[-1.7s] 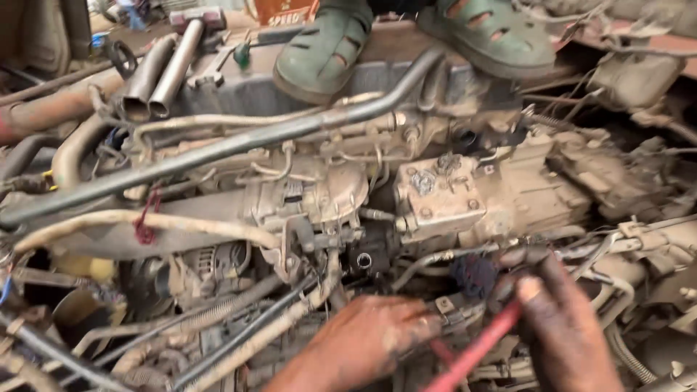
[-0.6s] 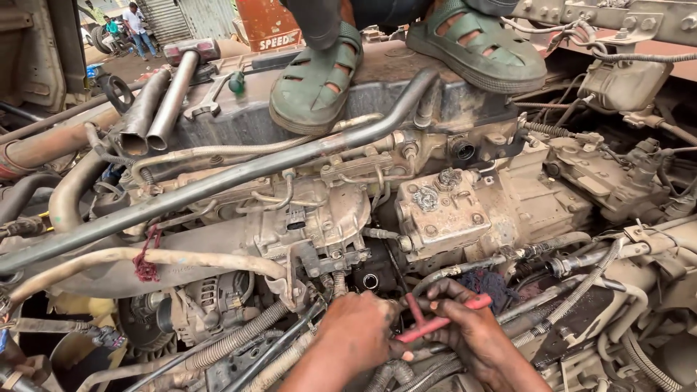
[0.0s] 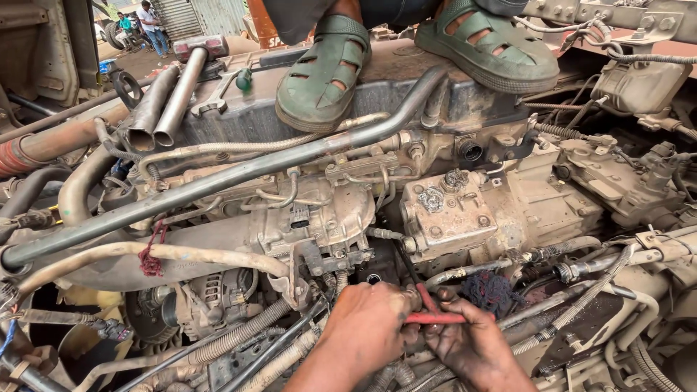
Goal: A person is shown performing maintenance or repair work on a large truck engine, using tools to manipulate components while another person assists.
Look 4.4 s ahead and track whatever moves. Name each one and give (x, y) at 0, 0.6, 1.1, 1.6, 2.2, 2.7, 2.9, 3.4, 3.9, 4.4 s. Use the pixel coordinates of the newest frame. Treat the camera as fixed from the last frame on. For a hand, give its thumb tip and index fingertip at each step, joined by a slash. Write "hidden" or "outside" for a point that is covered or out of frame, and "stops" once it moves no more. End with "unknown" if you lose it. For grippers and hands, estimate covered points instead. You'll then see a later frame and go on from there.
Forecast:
red T-handle socket wrench: (431, 309) (430, 309) (423, 325) (422, 317) (419, 330) (432, 335) (435, 333) (433, 330) (431, 330) (422, 344)
left hand: (412, 343)/(402, 323) (410, 329)/(412, 313) (400, 348)/(396, 330) (406, 343)/(405, 328) (392, 340)/(406, 305) (424, 352)/(409, 335) (415, 342)/(411, 334) (409, 340)/(408, 328) (406, 342)/(410, 330) (434, 363)/(407, 314)
right hand: (450, 301)/(443, 296) (462, 298)/(434, 306) (455, 345)/(458, 320) (465, 339)/(447, 311) (435, 349)/(426, 317) (428, 337)/(435, 326) (430, 335)/(436, 323) (428, 332)/(441, 327) (428, 337)/(436, 323) (442, 353)/(442, 339)

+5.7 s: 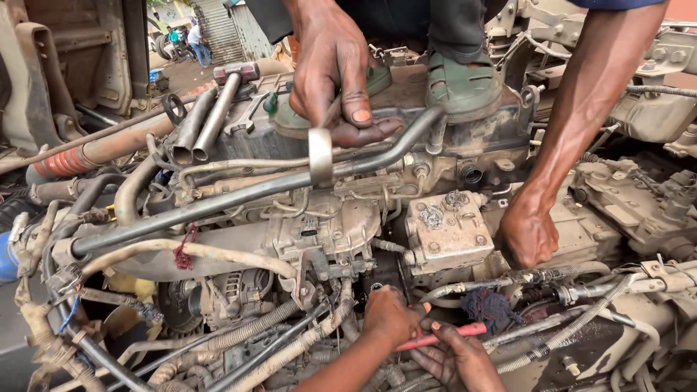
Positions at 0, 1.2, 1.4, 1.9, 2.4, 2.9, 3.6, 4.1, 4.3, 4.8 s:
red T-handle socket wrench: (423, 335) (418, 339) (417, 339) (417, 337) (420, 337) (419, 321) (419, 324) (420, 329) (422, 330) (427, 350)
left hand: (429, 306)/(413, 324) (429, 314)/(407, 329) (429, 314)/(409, 331) (430, 311)/(410, 330) (430, 311)/(406, 326) (398, 362)/(390, 336) (400, 365)/(396, 329) (404, 350)/(402, 322) (407, 355)/(405, 335) (416, 373)/(401, 362)
right hand: (445, 326)/(429, 325) (439, 328)/(424, 327) (437, 328)/(423, 327) (435, 326)/(422, 325) (437, 326)/(422, 324) (436, 308)/(426, 308) (432, 308)/(425, 303) (429, 310)/(422, 298) (429, 315)/(416, 295) (431, 333)/(417, 317)

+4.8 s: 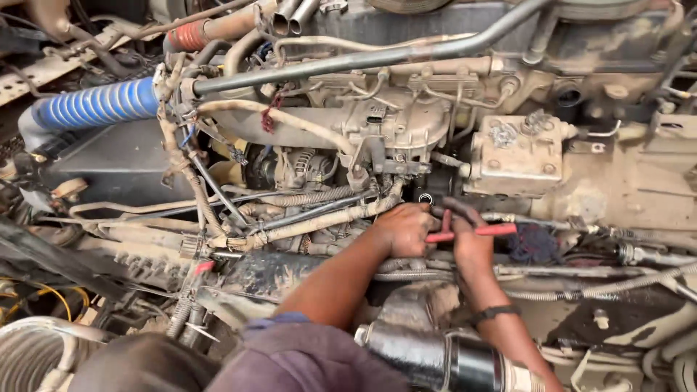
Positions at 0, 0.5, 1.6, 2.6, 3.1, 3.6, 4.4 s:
red T-handle socket wrench: (446, 232) (449, 231) (455, 227) (432, 212) (468, 206) (456, 198) (456, 182)
left hand: (431, 248)/(421, 238) (433, 248)/(434, 228) (427, 234)/(441, 209) (430, 220)/(437, 214) (440, 227)/(447, 216) (443, 217)/(446, 202) (448, 223)/(464, 179)
right hand: (454, 218)/(446, 203) (461, 219)/(456, 209) (496, 217)/(500, 205) (485, 164)/(469, 191) (555, 168)/(514, 172) (532, 223)/(504, 208) (455, 173)/(466, 163)

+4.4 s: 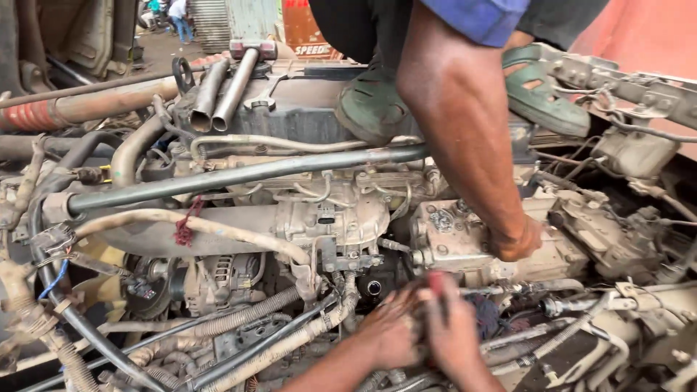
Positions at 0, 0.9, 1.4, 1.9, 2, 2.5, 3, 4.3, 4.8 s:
red T-handle socket wrench: (433, 296) (422, 309) (427, 324) (423, 318) (441, 335) (437, 374) (429, 367) (444, 344) (443, 354)
left hand: (437, 348)/(440, 292) (406, 322)/(436, 309) (415, 317)/(437, 302) outside/(396, 325) (415, 390)/(385, 360) (442, 346)/(413, 341) (424, 341)/(411, 328) (437, 315)/(425, 295) (429, 321)/(420, 313)
right hand: (432, 288)/(436, 274) (433, 342)/(447, 318) (447, 338)/(444, 322) (438, 336)/(438, 313) (450, 350)/(451, 326) (447, 368)/(450, 340) (419, 377)/(422, 336) (449, 347)/(429, 319) (447, 358)/(420, 338)

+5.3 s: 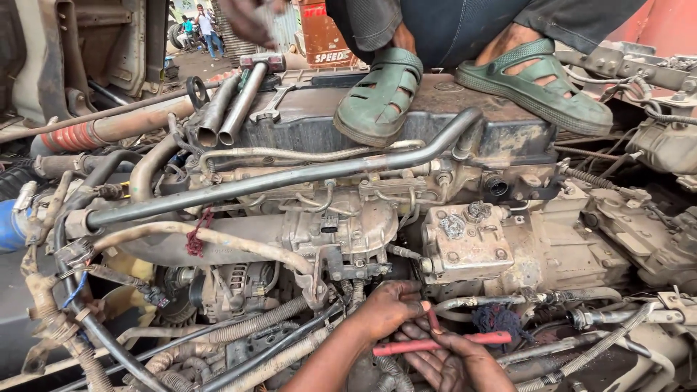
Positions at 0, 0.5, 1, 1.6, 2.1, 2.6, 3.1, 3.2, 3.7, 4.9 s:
red T-handle socket wrench: (437, 332) (427, 338) (424, 324) (425, 330) (458, 323) (440, 323) (444, 307) (439, 310) (422, 313) (418, 309)
left hand: (426, 306)/(417, 288) (426, 306)/(421, 295) (421, 287)/(419, 288) (429, 301)/(427, 293) (446, 341)/(435, 303) (427, 344)/(437, 313) (435, 346)/(437, 299) (440, 341)/(437, 304) (412, 299)/(423, 287) (392, 283)/(408, 286)
right hand: (441, 334)/(422, 321) (432, 335)/(411, 326) (423, 319)/(417, 318) (428, 333)/(422, 317) (500, 325)/(486, 328) (434, 320)/(425, 334) (433, 311)/(448, 308) (431, 322)/(451, 301) (465, 344)/(406, 303) (486, 321)/(451, 285)

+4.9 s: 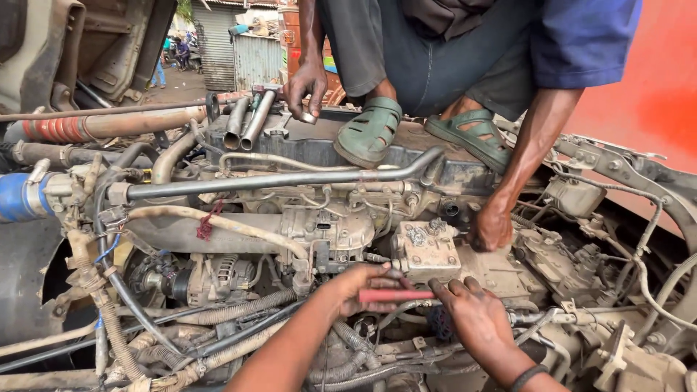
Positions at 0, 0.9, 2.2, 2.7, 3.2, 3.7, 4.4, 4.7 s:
red T-handle socket wrench: (408, 294) (404, 297) (414, 308) (417, 307) (409, 292) (419, 310) (415, 311) (399, 307)
left hand: (391, 271)/(402, 276) (373, 253)/(401, 277) (371, 246)/(406, 282) (369, 244)/(404, 283) (366, 243)/(403, 282) (369, 247)/(404, 284) stops
right hand: (458, 305)/(433, 278) (433, 329)/(428, 324) (423, 336)/(415, 333) (433, 333)/(421, 325) (426, 335)/(416, 319) (434, 343)/(430, 330) (437, 346)/(431, 345) (418, 344)/(411, 334)

